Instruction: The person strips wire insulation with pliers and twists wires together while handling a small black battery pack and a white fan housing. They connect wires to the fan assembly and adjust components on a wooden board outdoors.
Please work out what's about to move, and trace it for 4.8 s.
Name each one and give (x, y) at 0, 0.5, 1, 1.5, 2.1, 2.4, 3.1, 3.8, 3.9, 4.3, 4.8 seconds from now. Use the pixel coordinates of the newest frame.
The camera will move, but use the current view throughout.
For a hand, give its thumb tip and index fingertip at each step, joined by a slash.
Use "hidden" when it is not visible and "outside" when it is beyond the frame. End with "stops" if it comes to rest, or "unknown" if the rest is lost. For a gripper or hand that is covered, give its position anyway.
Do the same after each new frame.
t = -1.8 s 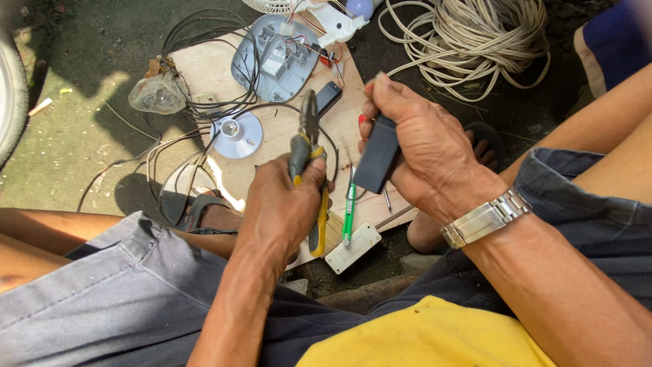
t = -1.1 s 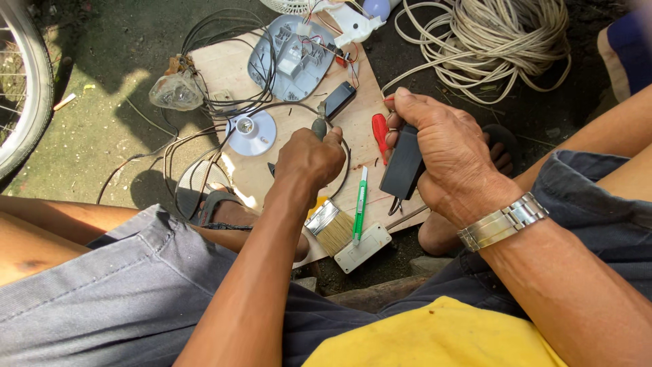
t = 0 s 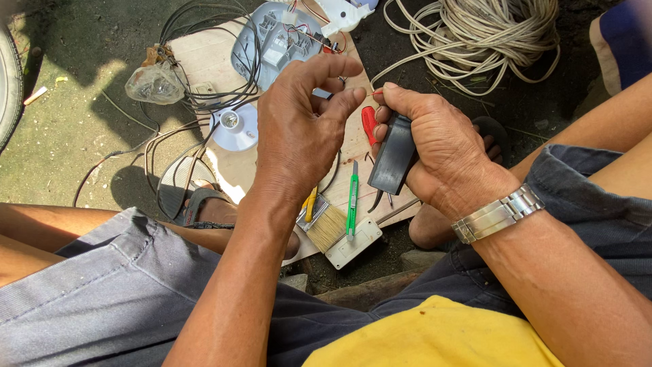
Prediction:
thin black two-core cable: (338, 163) (338, 163) (338, 163) (338, 163) (338, 163) (338, 163) (338, 163) (345, 194) (348, 191) (356, 187) (357, 189)
left hand: (364, 93)/(359, 71) (355, 101)/(350, 111) (328, 98)/(337, 114) (355, 109)/(346, 114) (341, 104)/(341, 124) (341, 93)/(344, 115) (340, 105)/(354, 94) (352, 112)/(343, 118) (351, 109)/(342, 113) (348, 110)/(341, 117) (348, 110)/(340, 120)
right hand: (389, 86)/(378, 95) (379, 91)/(369, 109) (371, 96)/(372, 112) (368, 98)/(367, 115) (447, 38)/(353, 102) (427, 34)/(358, 102) (402, 43)/(360, 94) (373, 88)/(372, 100) (374, 91)/(370, 103) (370, 96)/(363, 107) (368, 96)/(371, 104)

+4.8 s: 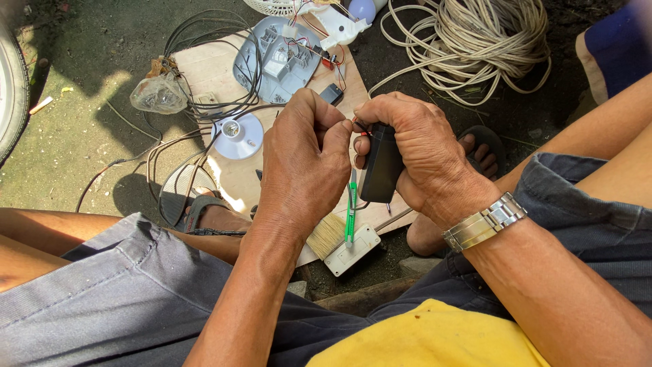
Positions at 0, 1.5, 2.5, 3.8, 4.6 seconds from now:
thin black two-core cable: (351, 198) (338, 200) (351, 196) (352, 230) (341, 208)
left hand: (344, 121)/(337, 131) (347, 118)/(339, 125) (341, 118)/(330, 125) (356, 132)/(344, 130) (327, 136)/(335, 145)
right hand: (364, 107)/(366, 114) (369, 97)/(370, 108) (356, 112)/(360, 100) (360, 114)/(362, 117) (360, 122)/(364, 122)

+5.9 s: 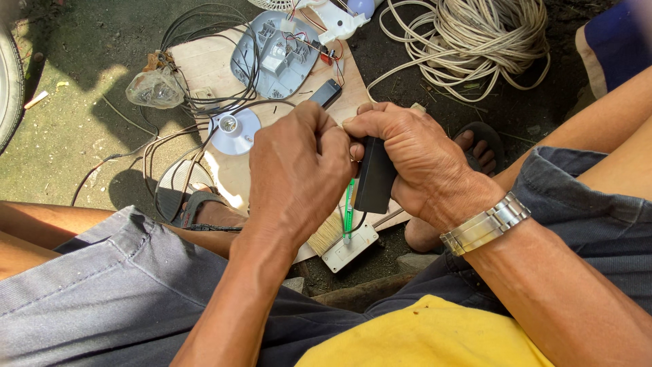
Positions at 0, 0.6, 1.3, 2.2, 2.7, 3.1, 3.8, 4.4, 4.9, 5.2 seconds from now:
thin black two-core cable: (354, 228) (337, 207) (355, 226) (339, 138) (342, 188) (338, 193) (336, 158) (337, 187) (333, 205) (338, 158)
left hand: (333, 129)/(333, 147) (322, 108)/(329, 150) (340, 126)/(334, 137) (337, 130)/(344, 149) (347, 134)/(344, 105) (338, 120)/(330, 130) (327, 128)/(336, 154) (347, 132)/(330, 109) (336, 129)/(328, 134) (325, 129)/(323, 152)
right hand: (352, 120)/(354, 117) (353, 117)/(354, 124) (350, 118)/(353, 124) (344, 122)/(344, 119) (363, 106)/(364, 112) (362, 104)/(355, 119) (344, 120)/(345, 115) (361, 112)/(359, 109) (352, 122)/(350, 129) (341, 125)/(341, 122)

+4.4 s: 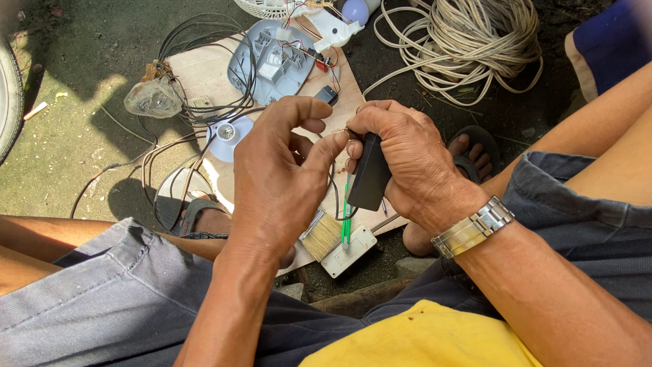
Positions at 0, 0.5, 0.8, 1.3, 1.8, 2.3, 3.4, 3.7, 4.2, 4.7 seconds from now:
black battery pack with short leads: (370, 172) (371, 179) (367, 182) (365, 179) (371, 171) (363, 176) (364, 169) (365, 171) (389, 146) (374, 163)
thin black two-core cable: (335, 192) (332, 210) (336, 163) (334, 169) (329, 201) (331, 197) (339, 178) (342, 152) (331, 154) (277, 134)
left hand: (343, 137)/(326, 115) (332, 135)/(324, 140) (322, 134)/(320, 156) (311, 125)/(324, 166) (336, 129)/(332, 122) (322, 121)/(330, 148) (331, 119)/(330, 128) (332, 122)/(333, 141) (295, 157)/(294, 179) (286, 144)/(295, 152)
right hand: (357, 117)/(355, 114) (348, 127)/(346, 134) (337, 130)/(338, 127) (338, 128)/(340, 122) (349, 119)/(346, 128) (338, 122)/(338, 125) (354, 110)/(351, 104) (356, 106)/(352, 111) (411, 52)/(402, 87) (368, 111)/(378, 95)

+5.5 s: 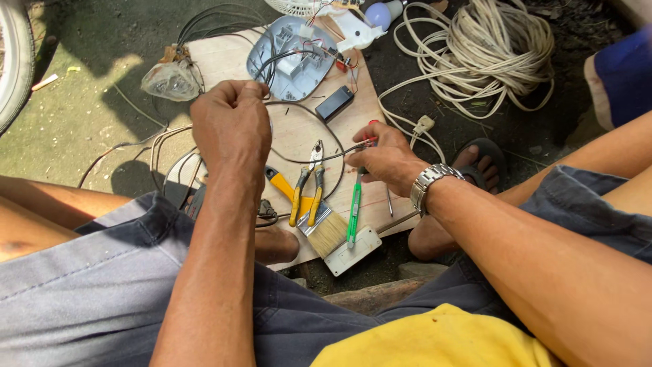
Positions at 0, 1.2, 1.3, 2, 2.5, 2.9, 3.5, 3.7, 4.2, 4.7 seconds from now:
black battery pack with short leads: (365, 161) (355, 156) (352, 156) (358, 155) stops
thin black two-core cable: (267, 73) (302, 96) (302, 96) (313, 104) (335, 109) (344, 115) (341, 129) (351, 130) (362, 150) (372, 135)
left hand: (254, 85)/(263, 95) (292, 112)/(298, 117) (293, 111)/(299, 115) (304, 115)/(308, 120) (332, 126)/(336, 135) (339, 110)/(342, 118) (341, 119)/(339, 128) (347, 124)/(352, 130) (349, 119)/(353, 126) (358, 123)/(360, 115)
right hand: (347, 162)/(353, 141) (351, 166)/(359, 140) (347, 169)/(356, 143) (369, 156)/(376, 134) (359, 92)/(352, 96) (350, 102)/(351, 91) (341, 136)/(346, 118) (353, 142)/(354, 122) (372, 128)/(371, 117) (384, 119)/(379, 112)

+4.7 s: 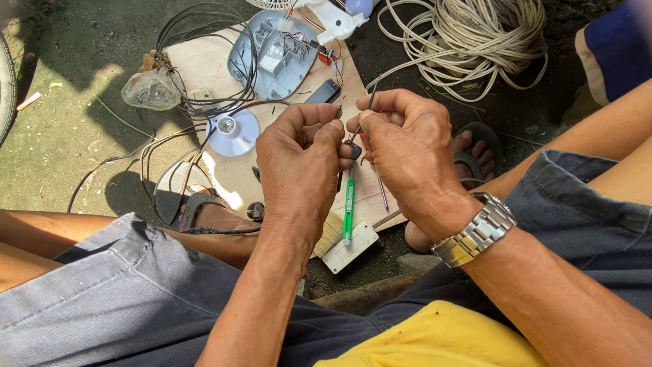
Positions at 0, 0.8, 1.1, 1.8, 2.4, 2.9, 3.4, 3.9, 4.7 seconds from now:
thin black two-core cable: (354, 133) (349, 142) (341, 142) (340, 141) (339, 142) (337, 148) stops
left hand: (337, 122)/(339, 113) (330, 122)/(332, 116) (320, 126)/(320, 126) (314, 127)/(315, 128) (317, 130)/(318, 131) (310, 138)/(310, 142) (312, 135)/(313, 141) (315, 132)/(318, 136) (312, 137)/(313, 146)
right hand: (365, 114)/(360, 107) (358, 118)/(361, 112) (353, 127)/(354, 128) (354, 128)/(355, 127) (351, 133)/(350, 136) stops

